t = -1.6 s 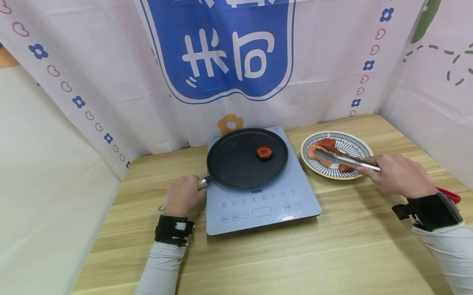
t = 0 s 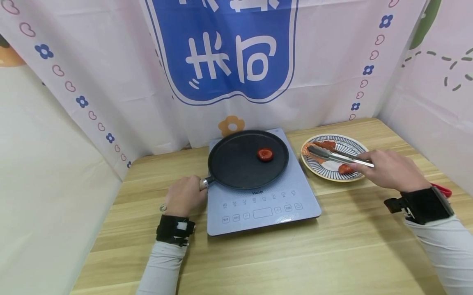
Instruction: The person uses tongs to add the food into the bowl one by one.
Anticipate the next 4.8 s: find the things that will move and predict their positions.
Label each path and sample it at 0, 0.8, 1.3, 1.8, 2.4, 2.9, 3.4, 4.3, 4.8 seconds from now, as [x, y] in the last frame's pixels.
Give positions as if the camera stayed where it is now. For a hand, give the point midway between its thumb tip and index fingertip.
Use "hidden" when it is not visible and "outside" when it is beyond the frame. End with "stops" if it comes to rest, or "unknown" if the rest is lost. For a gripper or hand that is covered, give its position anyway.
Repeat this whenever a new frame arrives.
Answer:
metal tongs with red handle end: [348, 160] [346, 158] [345, 158] [343, 155] [339, 153] [336, 150] [331, 147] [320, 144] [314, 143]
orange shrimp: [311, 152] [309, 150] [308, 150] [307, 148] [303, 146] [300, 143] [294, 141] [283, 139] [279, 139]
right hand: [343, 163] [343, 162] [341, 162] [339, 159] [336, 158] [330, 157] [326, 156] [316, 156] [310, 151]

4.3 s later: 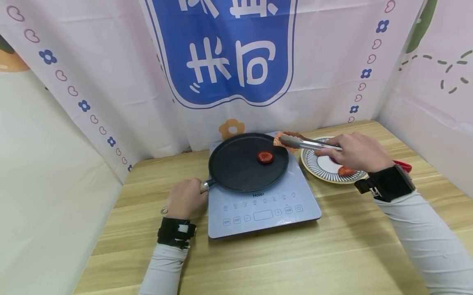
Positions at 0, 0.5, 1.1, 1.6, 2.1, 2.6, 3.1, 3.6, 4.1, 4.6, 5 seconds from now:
metal tongs with red handle end: [319, 146] [314, 145] [305, 141] [297, 136] [290, 139] [288, 139] [287, 140] [285, 141] [284, 141] [284, 139] [291, 138]
orange shrimp: [283, 141] [278, 141] [272, 138] [266, 135] [261, 137] stops
right hand: [315, 158] [310, 153] [303, 149] [294, 142] [287, 143] [284, 144] [283, 143] [284, 146] [285, 147] [286, 145] [290, 146]

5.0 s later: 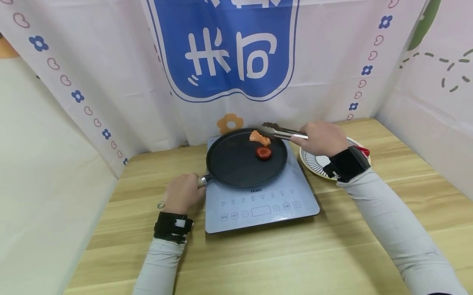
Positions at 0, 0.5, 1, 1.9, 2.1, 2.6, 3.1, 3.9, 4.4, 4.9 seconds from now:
metal tongs with red handle end: [291, 134] [313, 138] [339, 148] [354, 150] [356, 154] [368, 158] [366, 158] [362, 158] stops
right hand: [290, 142] [311, 148] [338, 156] [352, 156] [356, 160] [366, 164] [364, 167] [361, 167] [358, 164] [356, 159]

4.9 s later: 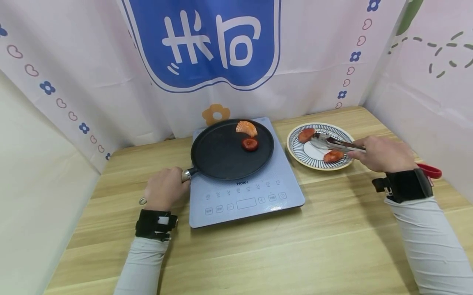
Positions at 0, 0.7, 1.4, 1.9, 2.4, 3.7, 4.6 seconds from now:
metal tongs with red handle end: [346, 147] [346, 147] [346, 146] [345, 145] [344, 144] [338, 142] [334, 141]
dark red sausage: [324, 137] [323, 136] [322, 136] [321, 135] [319, 133] [313, 132] [309, 132]
right hand: [343, 150] [342, 150] [342, 149] [341, 148] [338, 145] [333, 145] [330, 145]

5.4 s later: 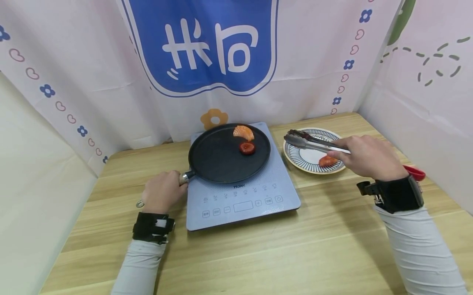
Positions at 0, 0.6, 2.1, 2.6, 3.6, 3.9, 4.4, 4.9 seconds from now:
metal tongs with red handle end: [324, 146] [321, 146] [313, 145] [307, 145] [291, 150] [287, 153] [282, 158] [278, 162]
dark red sausage: [299, 135] [295, 136] [287, 134] [281, 134] [263, 141] [259, 145] [254, 151] [249, 158]
right hand: [322, 150] [318, 151] [311, 149] [305, 150] [290, 156] [287, 160] [282, 163] [276, 167]

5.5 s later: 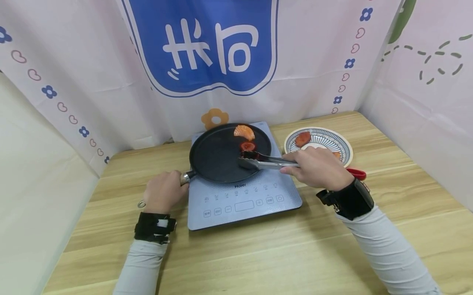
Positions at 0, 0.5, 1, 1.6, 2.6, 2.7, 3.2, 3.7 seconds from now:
metal tongs with red handle end: [277, 162] [277, 163] [280, 163] [287, 160] [316, 144] [318, 144] [324, 143] [328, 145]
right hand: [275, 167] [275, 168] [278, 168] [288, 167] [317, 149] [318, 149] [322, 150] [322, 150]

